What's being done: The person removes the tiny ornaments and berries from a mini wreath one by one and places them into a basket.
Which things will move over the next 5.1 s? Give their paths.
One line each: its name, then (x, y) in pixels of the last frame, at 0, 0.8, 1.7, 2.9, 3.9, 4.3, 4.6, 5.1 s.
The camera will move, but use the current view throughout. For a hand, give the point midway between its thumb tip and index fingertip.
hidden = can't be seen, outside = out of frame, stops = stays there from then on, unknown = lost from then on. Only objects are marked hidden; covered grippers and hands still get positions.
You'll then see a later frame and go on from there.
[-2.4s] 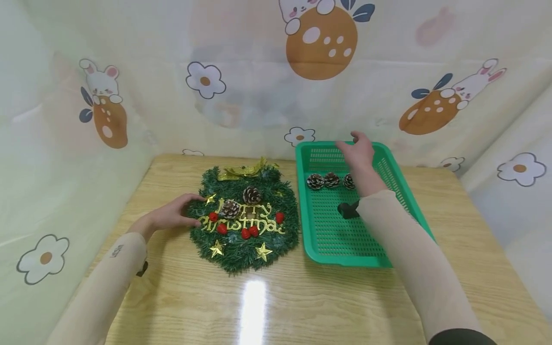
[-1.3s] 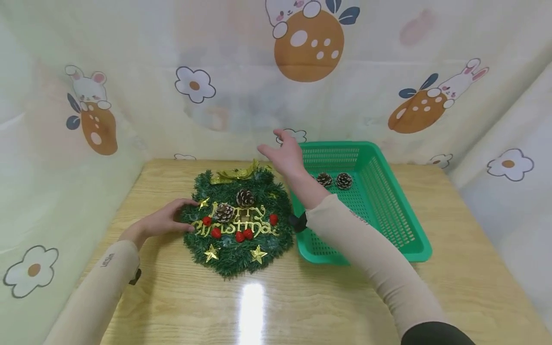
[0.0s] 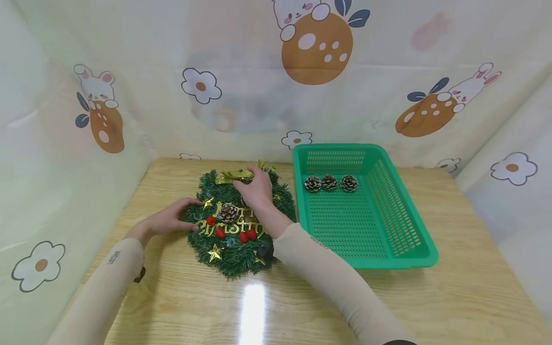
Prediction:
pine cone: hidden hidden (247, 195) (248, 186) (253, 170) (257, 164) (262, 162) (277, 160)
right hand: (251, 173) (256, 183) (255, 192) (256, 185) (258, 170) (260, 165) (266, 161) (279, 159)

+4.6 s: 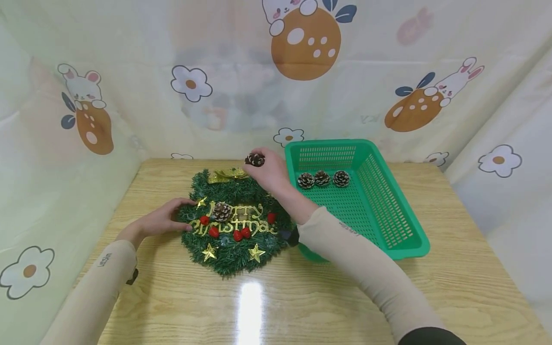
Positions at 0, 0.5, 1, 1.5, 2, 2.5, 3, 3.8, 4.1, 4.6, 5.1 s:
pine cone: (255, 160) (270, 157) (283, 165) (297, 167) (313, 173) (311, 183) (307, 193) (307, 196) (307, 196) (310, 203) (310, 203)
right hand: (259, 159) (272, 156) (286, 159) (298, 168) (314, 171) (314, 184) (310, 194) (310, 196) (311, 196) (311, 192) (308, 167)

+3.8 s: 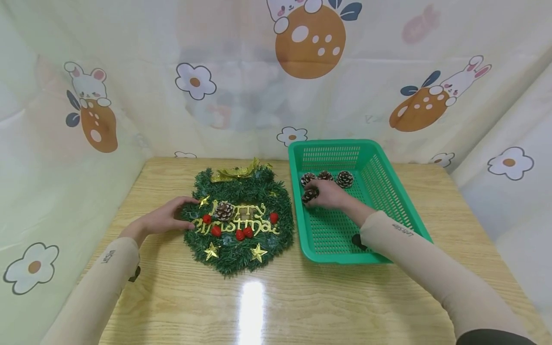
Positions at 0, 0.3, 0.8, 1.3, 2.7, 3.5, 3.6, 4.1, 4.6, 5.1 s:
right hand: (314, 196) (314, 196) (314, 192) (312, 166) (235, 187) (228, 202) (228, 203) stops

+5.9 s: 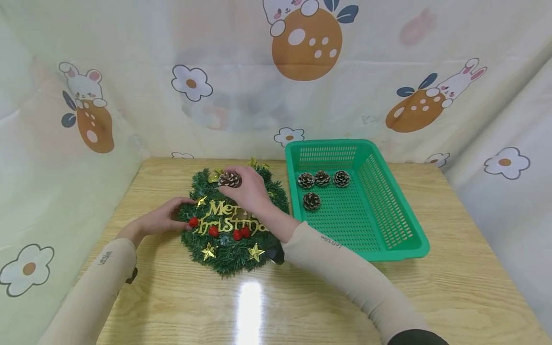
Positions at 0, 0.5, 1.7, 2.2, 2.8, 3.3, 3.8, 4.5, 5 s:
pine cone: (229, 179) (252, 165) (309, 158) (319, 161) (326, 168) (328, 175) (328, 183) (329, 193) (330, 197)
right hand: (233, 179) (254, 163) (308, 156) (320, 161) (328, 167) (330, 175) (331, 185) (331, 189) (329, 176)

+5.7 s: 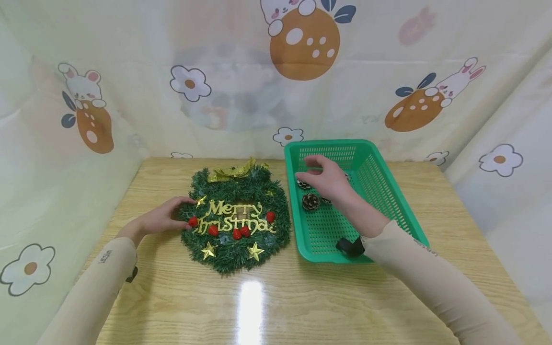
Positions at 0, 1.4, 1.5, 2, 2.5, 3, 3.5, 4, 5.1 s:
right hand: (309, 167) (269, 199) (265, 202) (251, 216) (253, 223) (251, 226) (251, 227) (251, 227) (247, 222)

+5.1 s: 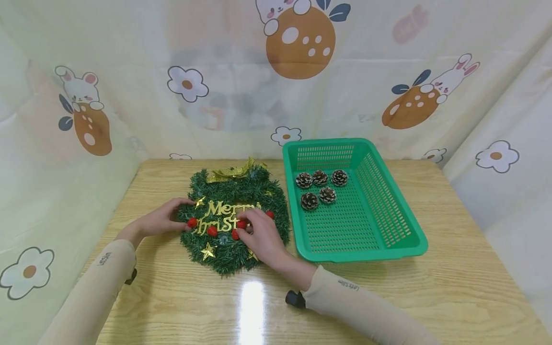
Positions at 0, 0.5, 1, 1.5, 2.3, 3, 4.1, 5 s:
red berry ornament: (241, 224) (233, 207) (255, 179) (290, 156) (337, 156) (341, 163) hidden hidden
right hand: (246, 222) (240, 206) (259, 179) (294, 156) (340, 156) (343, 164) (348, 163) (341, 146)

